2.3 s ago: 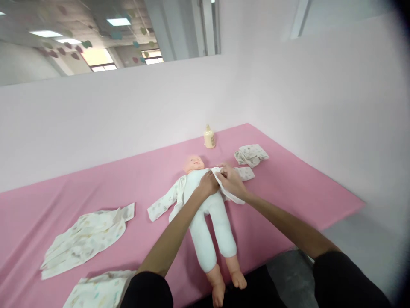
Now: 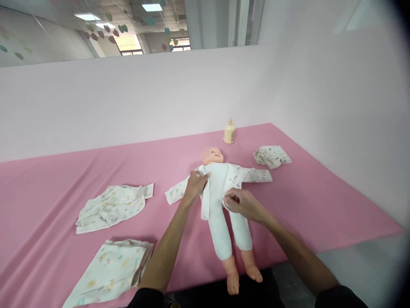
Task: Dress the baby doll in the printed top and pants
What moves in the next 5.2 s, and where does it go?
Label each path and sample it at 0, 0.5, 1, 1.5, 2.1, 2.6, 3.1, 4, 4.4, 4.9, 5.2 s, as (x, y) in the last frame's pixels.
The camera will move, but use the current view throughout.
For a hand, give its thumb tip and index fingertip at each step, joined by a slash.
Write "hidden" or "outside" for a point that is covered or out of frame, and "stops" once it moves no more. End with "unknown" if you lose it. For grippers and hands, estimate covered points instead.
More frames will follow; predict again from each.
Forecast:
right hand: (228, 194)/(228, 196) (229, 162)/(234, 164) (218, 160)/(222, 163) (220, 161)/(226, 163) (219, 156)/(224, 163) (219, 160)/(220, 165) (219, 160)/(222, 165) (214, 160)/(213, 166) (215, 162)/(209, 163) (215, 162)/(211, 167) (214, 162)/(214, 167)

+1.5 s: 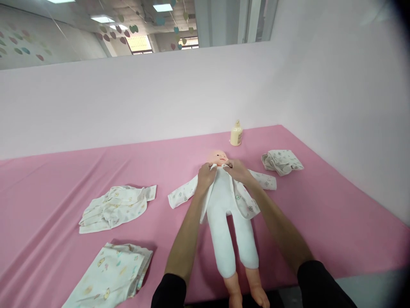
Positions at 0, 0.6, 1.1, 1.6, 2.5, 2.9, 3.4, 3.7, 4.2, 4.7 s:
right hand: (226, 167)/(232, 169) (225, 162)/(230, 168) (225, 165)/(226, 170) (225, 165)/(228, 171) (219, 165)/(218, 171) (220, 167)/(214, 169) (220, 168)/(216, 172) (220, 167)/(219, 172) (220, 166)/(222, 169) (221, 166)/(222, 168)

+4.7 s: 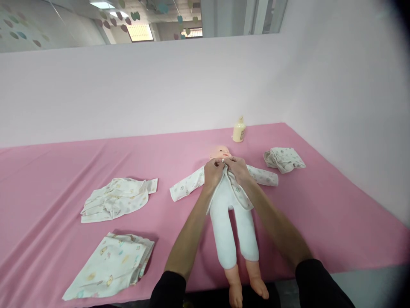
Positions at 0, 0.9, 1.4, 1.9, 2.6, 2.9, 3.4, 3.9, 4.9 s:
left hand: (222, 164)/(225, 163) (222, 162)/(224, 164) (220, 161)/(222, 162) (219, 169)/(218, 168) (205, 168)/(207, 169) (210, 165)/(212, 166) (225, 168)/(226, 171) (225, 168)/(226, 171) (224, 167)/(223, 173)
right hand: (224, 161)/(224, 163) (224, 161)/(219, 161) (224, 164)/(221, 167) (225, 174)/(223, 164) (237, 166)/(238, 170) (235, 166)/(242, 169) (232, 164)/(239, 168) (231, 165)/(236, 170) (230, 167)/(224, 171)

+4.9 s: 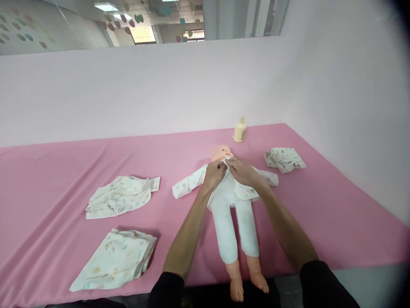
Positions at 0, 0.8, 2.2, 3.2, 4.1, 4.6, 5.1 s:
left hand: (225, 166)/(224, 171) (223, 162)/(220, 170) (218, 182)/(215, 187) (228, 183)/(230, 184) (231, 184)/(234, 185) (229, 183)/(231, 182) (228, 180)/(229, 181)
right hand: (231, 165)/(226, 169) (233, 168)/(222, 164) (230, 184)/(233, 174) (246, 185)/(239, 186) (238, 192)/(229, 180) (237, 190)/(228, 179) (236, 189)/(230, 179)

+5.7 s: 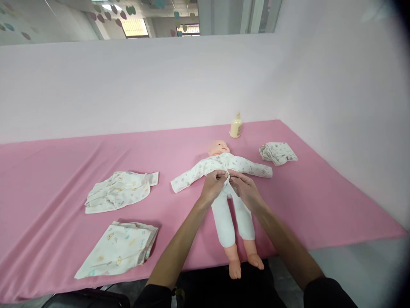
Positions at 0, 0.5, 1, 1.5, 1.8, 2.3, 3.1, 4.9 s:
left hand: (228, 175)/(228, 175) (228, 184)/(229, 180) (229, 178)/(230, 181) (227, 182)/(229, 179) (234, 183)/(230, 177) (217, 178)/(220, 175) (224, 177)/(226, 177) (226, 176)/(228, 177)
right hand: (232, 177)/(227, 172) (228, 177)/(229, 180) (229, 172)/(233, 175) (234, 169)/(235, 174) (238, 166)/(239, 171) (237, 179)/(237, 179) (234, 177)/(231, 181) (227, 174)/(225, 174)

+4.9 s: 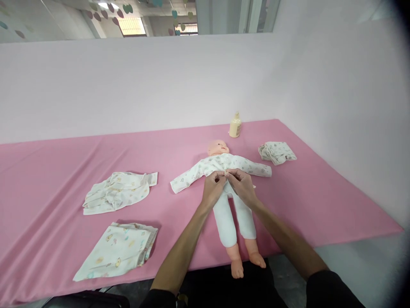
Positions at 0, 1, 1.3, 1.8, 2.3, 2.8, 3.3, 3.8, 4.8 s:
printed long-sleeved baby top: (225, 170) (225, 171) (224, 171) (225, 172) (225, 173) (225, 174) (225, 175) (224, 177) (224, 179)
left hand: (226, 176)/(228, 176) (225, 173)/(225, 179) (224, 173)/(225, 179) (226, 172)/(225, 180) (224, 194)/(221, 186) (210, 206)/(213, 198) (209, 206)/(210, 201) (201, 207)/(205, 194) (207, 215)/(210, 216)
right hand: (228, 173)/(225, 174) (229, 185)/(224, 174) (228, 186)/(224, 174) (230, 189)/(225, 176) (238, 196)/(237, 179) (252, 196)/(243, 191) (253, 197)/(251, 185) (255, 196)/(257, 201) (252, 206)/(249, 204)

